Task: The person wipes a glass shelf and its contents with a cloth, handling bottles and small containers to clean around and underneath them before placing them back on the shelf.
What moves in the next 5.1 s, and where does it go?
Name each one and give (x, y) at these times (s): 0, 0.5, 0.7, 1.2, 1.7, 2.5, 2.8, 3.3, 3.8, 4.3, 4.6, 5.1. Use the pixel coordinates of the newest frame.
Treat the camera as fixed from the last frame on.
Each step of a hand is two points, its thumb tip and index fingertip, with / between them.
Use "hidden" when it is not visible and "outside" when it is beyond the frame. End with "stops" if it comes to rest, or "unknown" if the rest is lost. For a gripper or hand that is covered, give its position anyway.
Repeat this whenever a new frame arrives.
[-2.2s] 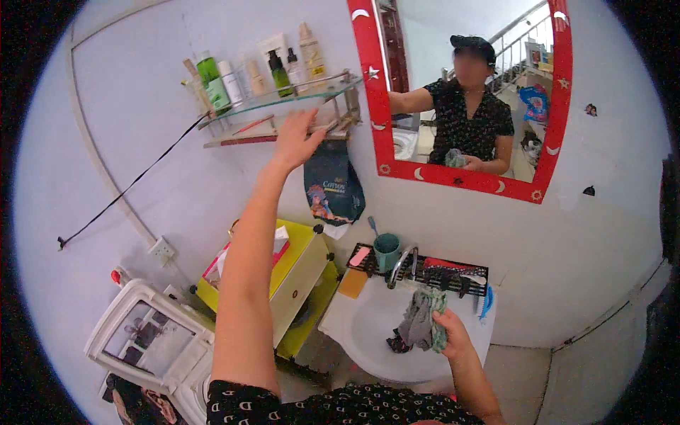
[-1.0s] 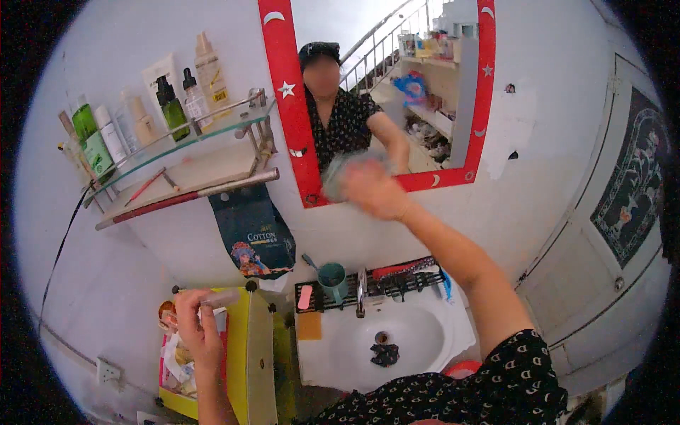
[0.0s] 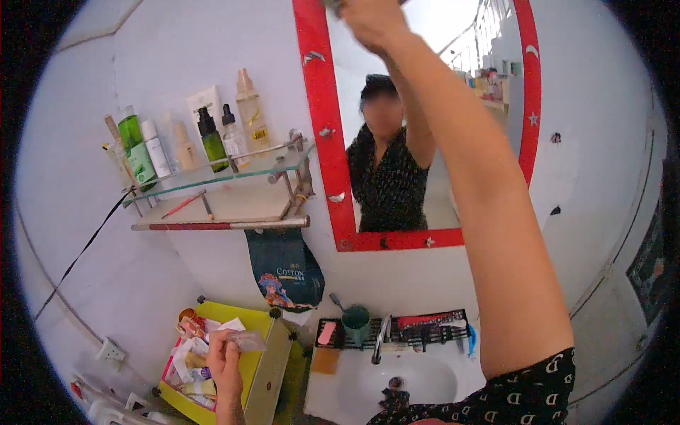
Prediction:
green and grey cloth: (334, 4) (475, 144) (502, 115) (277, 242) (260, 206) (258, 192) (266, 189) (225, 191) (170, 204) (145, 223) (187, 210) (237, 216)
small clear plastic case: (245, 342) (232, 347) (235, 333) (186, 242) (185, 231) (157, 232) (168, 225) (166, 230) (147, 259) (131, 288) (143, 275) hidden
red cosmetic pencil: (182, 205) (182, 205) (182, 205) (182, 205) (182, 205) (182, 205) (189, 197) (157, 208) (128, 220) (125, 237) (152, 224) (181, 201)
black cosmetic pencil: (206, 204) (206, 204) (205, 205) (204, 208) (192, 192) (185, 192) (199, 192) (191, 196) (131, 217) (124, 234) (151, 217) (185, 193)
left hand: (235, 341)/(237, 335) (216, 351)/(216, 338) (217, 325)/(219, 318) (181, 205)/(192, 212) (191, 206)/(187, 203) (169, 212)/(173, 196) (179, 202)/(178, 191) (174, 212)/(173, 209) (131, 243)/(131, 238) (129, 258)/(130, 256) (142, 242)/(142, 241) (166, 219)/(167, 219)
right hand: (354, 8)/outside (481, 161)/(469, 142) (494, 137)/(497, 114) (317, 246)/(287, 233) (270, 197)/(270, 186) (264, 187)/(270, 183) (271, 186)/(277, 174) (218, 205)/(234, 190) (174, 208)/(178, 203) (152, 224)/(151, 217) (208, 228)/(194, 206) (262, 232)/(249, 212)

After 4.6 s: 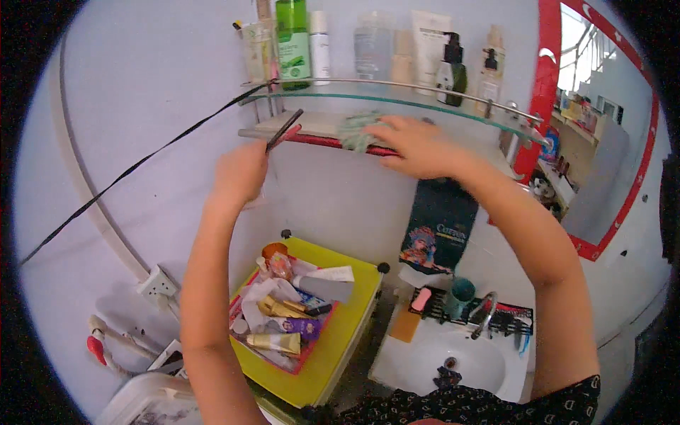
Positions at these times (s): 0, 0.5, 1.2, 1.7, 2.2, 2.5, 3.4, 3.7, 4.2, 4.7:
green and grey cloth: (360, 132) (445, 161) (515, 363) (533, 358) (507, 371) (526, 338) (517, 111) (526, 127) (556, 149) (531, 151)
small clear plastic case: (256, 198) hidden hidden (377, 140) (394, 128) (421, 134) stops
red cosmetic pencil: (288, 135) (360, 119) (420, 135) (454, 147) stops
black cosmetic pencil: (285, 127) (365, 112) (469, 138) (465, 146) stops
left hand: (262, 155)/(260, 154) (328, 133)/(323, 134) (455, 143)/(440, 139) (364, 105)/(361, 121) (364, 111)/(355, 109) (368, 123)/(359, 107) (403, 320)/(413, 316) (366, 340)/(375, 336) (343, 351)/(349, 347) (364, 343)/(370, 341)
right hand: (386, 162)/(370, 130) (463, 186)/(459, 161) (525, 353)/(515, 344) (545, 345)/(540, 338) (519, 360)/(512, 352) (541, 321)/(528, 316) (506, 102)/(504, 106) (514, 105)/(518, 108) (568, 130)/(556, 121) (539, 150)/(536, 129)

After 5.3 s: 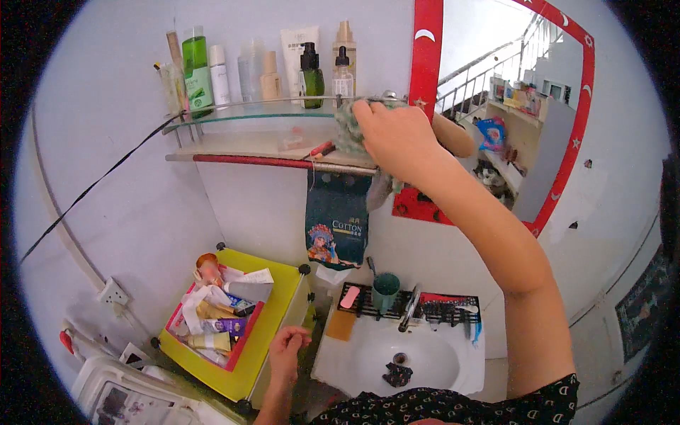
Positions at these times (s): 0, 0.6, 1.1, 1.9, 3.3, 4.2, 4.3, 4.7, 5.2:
green and grey cloth: (357, 133) (420, 60) (390, 103) (269, 220) (219, 118) (227, 116) (225, 113) (211, 128) (233, 120)
left hand: (300, 335)/(305, 332) (293, 346)/(299, 344) (293, 352)/(297, 349) (277, 227)/(269, 205) (225, 130)/(223, 115) (223, 128)/(224, 109) (222, 127)/(224, 112) (203, 141)/(209, 116) (224, 133)/(226, 110)
right hand: (371, 132)/(364, 111) (429, 38)/(426, 31) (378, 103)/(375, 102) (331, 283)/(306, 247) (435, 337)/(425, 341) (426, 334)/(419, 336) (425, 335)/(417, 337) (423, 342)/(417, 342) (423, 349)/(417, 350)

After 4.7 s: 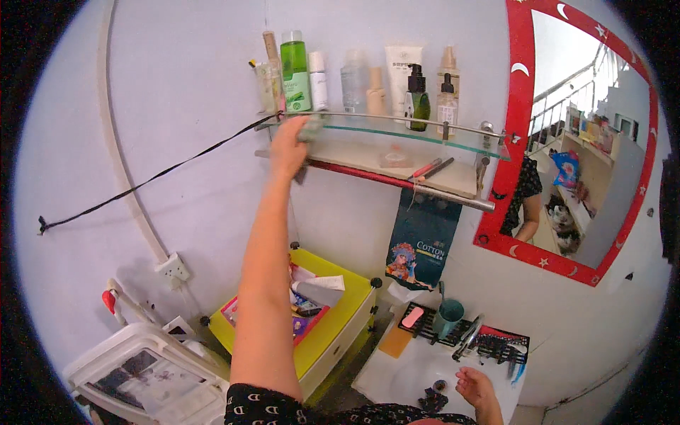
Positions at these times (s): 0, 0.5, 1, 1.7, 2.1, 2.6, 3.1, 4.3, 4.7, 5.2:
green and grey cloth: (308, 132) (333, 128) (408, 137) (504, 240) (491, 360) (485, 380) (468, 386) (487, 315) (505, 309) (514, 311)
dark green pump bottle: (416, 101) (416, 101) (416, 101) (416, 101) (416, 101) (416, 101) (405, 79) (476, 301) (492, 317) (484, 322)
left hand: (299, 143)/(307, 120) (322, 139)/(327, 118) (389, 152)/(400, 126) (491, 242)/(501, 223) (469, 190)/(467, 178) (405, 87)/(394, 78) (416, 96)/(389, 77) (469, 339)/(468, 320) (473, 339)/(482, 315) (480, 352)/(478, 321)
right hand: (470, 372)/(464, 371) (467, 379)/(462, 379) (467, 384)/(459, 384) (502, 352)/(486, 350) (507, 352)/(487, 348) (498, 373)/(480, 369) (484, 379)/(471, 372) (481, 316)/(478, 303) (509, 305)/(498, 294) (517, 312)/(510, 294)

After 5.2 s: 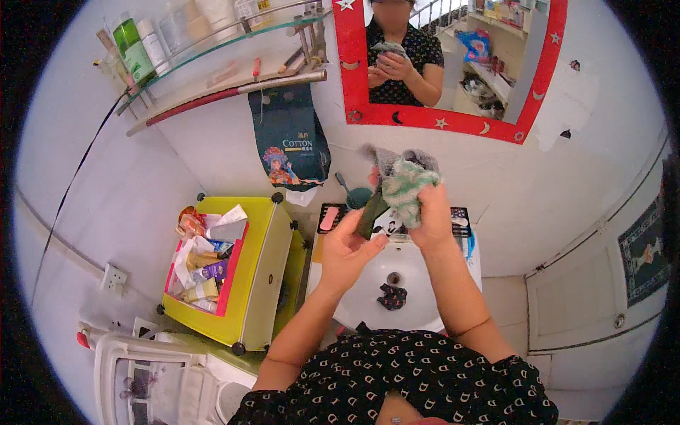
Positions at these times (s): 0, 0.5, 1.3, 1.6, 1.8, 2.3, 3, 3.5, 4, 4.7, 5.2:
green and grey cloth: (405, 183) (418, 189) (398, 190) (410, 210) (387, 228) (379, 236) (408, 269) (386, 291) (431, 218) (448, 220) (446, 254)
dark green pump bottle: (379, 204) (404, 195) (392, 186) (413, 196) (367, 215) (153, 12) (228, 9) stops
beige cosmetic bottle: (198, 24) (198, 24) (198, 24) (198, 24) (198, 24) (198, 24) (198, 24) (192, 16) (368, 174) (400, 220) (446, 255)
left hand: (385, 238)/(370, 204) (387, 231)/(372, 196) (383, 226)/(371, 208) (381, 232)/(372, 202) (378, 231)/(362, 193) (172, 3)/(159, 7) outside/(192, 2) (207, 23)/(187, 23) (375, 201)/(357, 167) (423, 238)/(413, 201) (448, 266)/(454, 239)
right hand: (408, 183)/(393, 164) (413, 185)/(400, 176) (399, 186)/(379, 179) (395, 216)/(392, 199) (362, 242)/(363, 212) (374, 247)/(370, 232) (410, 277)/(405, 265) (388, 295)/(380, 285) (423, 233)/(416, 219) (445, 228)/(440, 215) (443, 250)/(434, 243)

